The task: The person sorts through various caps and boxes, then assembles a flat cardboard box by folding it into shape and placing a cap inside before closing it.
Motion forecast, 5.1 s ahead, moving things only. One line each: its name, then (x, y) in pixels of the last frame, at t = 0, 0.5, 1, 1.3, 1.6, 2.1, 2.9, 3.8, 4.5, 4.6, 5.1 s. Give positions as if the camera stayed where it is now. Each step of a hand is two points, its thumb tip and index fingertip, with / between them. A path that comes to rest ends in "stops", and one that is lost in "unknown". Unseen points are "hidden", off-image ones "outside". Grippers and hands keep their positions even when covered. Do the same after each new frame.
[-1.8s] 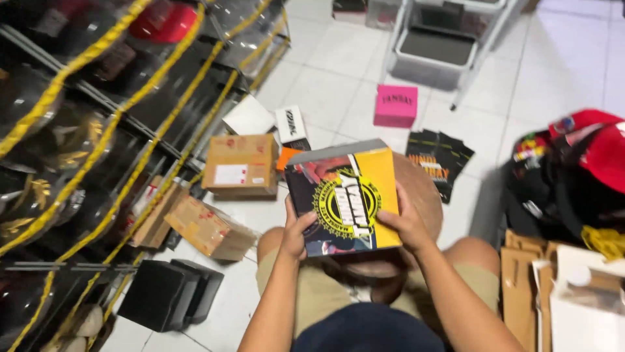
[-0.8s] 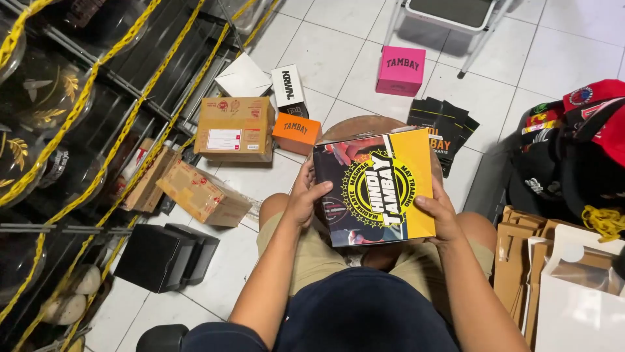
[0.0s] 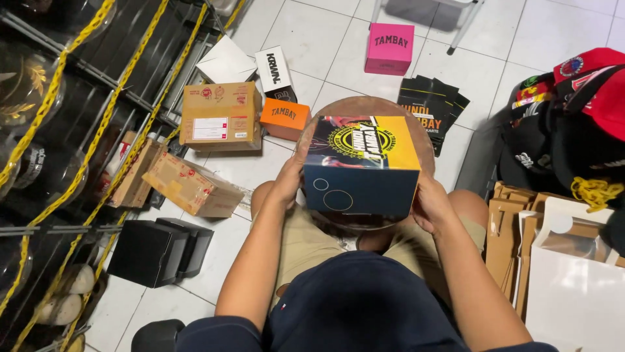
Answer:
Hindi Tambay printed cap box: (360, 164) (369, 149) (363, 143) (361, 145) (367, 147) (374, 148) (371, 147) (363, 163) (361, 166) (363, 170) (362, 150)
left hand: (307, 145)/(317, 148) (354, 178)/(350, 144) (325, 159)/(329, 153) (337, 168)/(325, 165) (349, 168)/(337, 165) (358, 168)/(347, 165) (354, 161)/(341, 165) (352, 188)/(322, 168) (322, 183)/(313, 183) (322, 189)/(308, 182) (297, 182)/(290, 175)
right hand: (420, 166)/(405, 171) (419, 165)/(418, 160) (374, 187)/(387, 157) (375, 188)/(404, 154) (380, 196)/(412, 162) (388, 198)/(422, 163) (380, 198)/(423, 171) (406, 179)/(413, 187) (408, 204)/(409, 205) (418, 213)/(428, 205) (390, 148)/(456, 99)

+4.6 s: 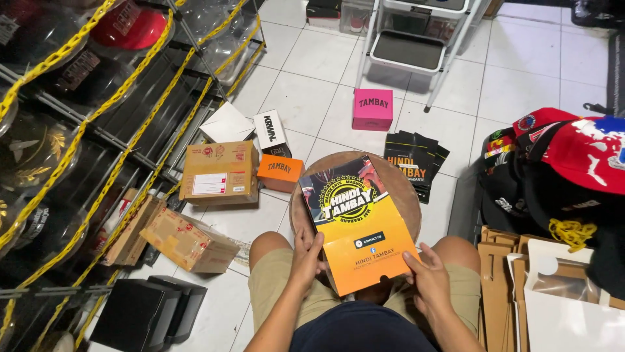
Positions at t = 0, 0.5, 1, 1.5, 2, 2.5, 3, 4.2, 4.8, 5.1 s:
Hindi Tambay printed cap box: (353, 215) (357, 200) (336, 188) (350, 197) (344, 199) (340, 201) (331, 190) stops
black cap with gold leaves and orange underbrim: hidden (347, 212) (347, 212) (345, 207) (341, 205) (392, 183) (374, 192) (372, 197) (394, 189) (357, 194)
left hand: (316, 235)/(302, 230) (292, 230)/(286, 223) (320, 185)/(316, 159) (315, 181)/(311, 170) (305, 182)/(306, 171) (305, 185)/(297, 174) (317, 187)/(328, 182) (318, 158)/(314, 161) (381, 224)/(376, 215) (327, 195)/(348, 194)
right hand: (409, 254)/(417, 247) (375, 195)/(427, 151) (372, 236)/(367, 216) (345, 233)/(371, 201) (351, 221)/(375, 203) (413, 204)/(414, 193) (402, 209)/(398, 200) (403, 229)/(401, 209) (396, 227)/(395, 218) (376, 242)/(384, 211)

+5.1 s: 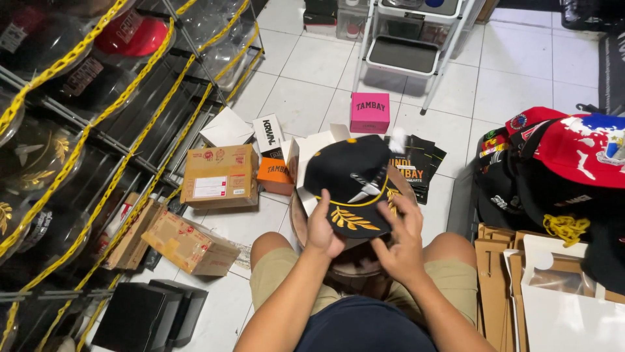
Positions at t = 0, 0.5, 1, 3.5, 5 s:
Hindi Tambay printed cap box: (322, 176) (351, 185) (369, 204) (356, 187) (339, 207)
black cap with gold leaves and orange underbrim: (352, 184) (389, 184) outside hidden hidden
left hand: (324, 189)/(345, 188) (356, 216)/(347, 200) (359, 258)/(358, 252) (365, 258)/(355, 246) (377, 229)/(388, 219)
right hand: (372, 234)/(378, 203) (408, 219)/(419, 198) outside outside (362, 278)/(397, 216)

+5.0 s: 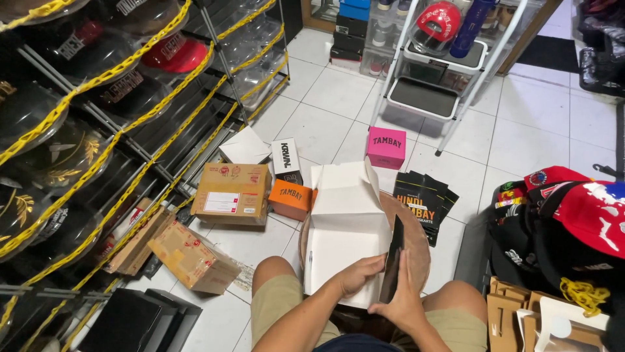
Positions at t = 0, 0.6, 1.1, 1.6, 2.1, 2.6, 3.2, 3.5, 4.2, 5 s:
Hindi Tambay printed cap box: (350, 240) (355, 245) (359, 240) (363, 244) (357, 243) (355, 247) (358, 248) (359, 241) (359, 245) (349, 248)
left hand: (384, 264)/(394, 255) (307, 259)/(310, 232) (333, 268)/(321, 236) (329, 264)/(315, 239) (295, 271)/(297, 271) (298, 265)/(295, 236) (340, 278)/(328, 271) (326, 284)/(321, 276) (371, 307)/(373, 283) (353, 285)/(351, 262)
right hand: (364, 313)/(404, 252) (432, 272)/(428, 243) (339, 268)/(344, 252) (348, 264)/(357, 260) (350, 287)/(350, 271) (357, 327)/(351, 307) (387, 283)/(387, 277) (369, 309)/(368, 290) (394, 280)/(420, 259) (395, 310)/(365, 283)

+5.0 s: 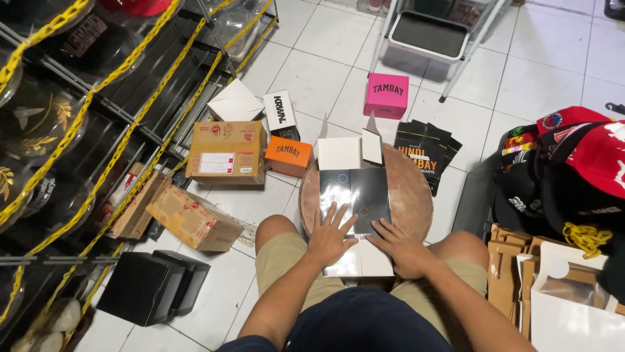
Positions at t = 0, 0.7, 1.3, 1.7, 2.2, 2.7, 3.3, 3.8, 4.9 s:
Hindi Tambay printed cap box: (353, 203) (358, 194) (357, 201) (358, 200) (354, 183) (365, 185) (358, 184) (360, 183) (347, 209)
left hand: (358, 239)/(356, 217) (344, 228)/(311, 184) (337, 243)/(343, 212) (325, 274)/(350, 239) (332, 226)/(341, 211) (346, 228)/(336, 227) (343, 214)/(325, 196) (339, 194)/(320, 175) (332, 192)/(335, 182)
right hand: (400, 262)/(370, 237) (398, 275)/(380, 264) (409, 300)/(389, 241) (392, 261)/(370, 213) (384, 226)/(372, 215) (385, 239)/(391, 230) (375, 206)/(390, 184) (379, 201)/(395, 186) (422, 214)/(423, 183)

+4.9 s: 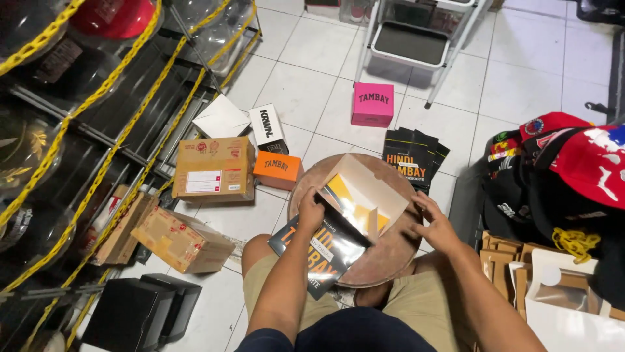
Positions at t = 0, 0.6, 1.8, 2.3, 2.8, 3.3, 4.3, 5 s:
Hindi Tambay printed cap box: (337, 225) (334, 222) (335, 227) (327, 234) (329, 234) (326, 239) (329, 238) (345, 241)
left hand: (321, 207)/(324, 197) (321, 200)/(317, 200) (334, 206)/(324, 206) (329, 206)/(325, 207) (306, 199)/(305, 204) (330, 200)/(317, 193) (341, 203)/(329, 186) (334, 249)/(311, 223)
right hand: (413, 227)/(411, 195) (383, 197)/(391, 189) (388, 223)/(362, 187) (363, 212)/(332, 201) (354, 222)/(346, 201) (361, 230)/(365, 221) (373, 229)/(380, 212) (375, 222)/(402, 214)

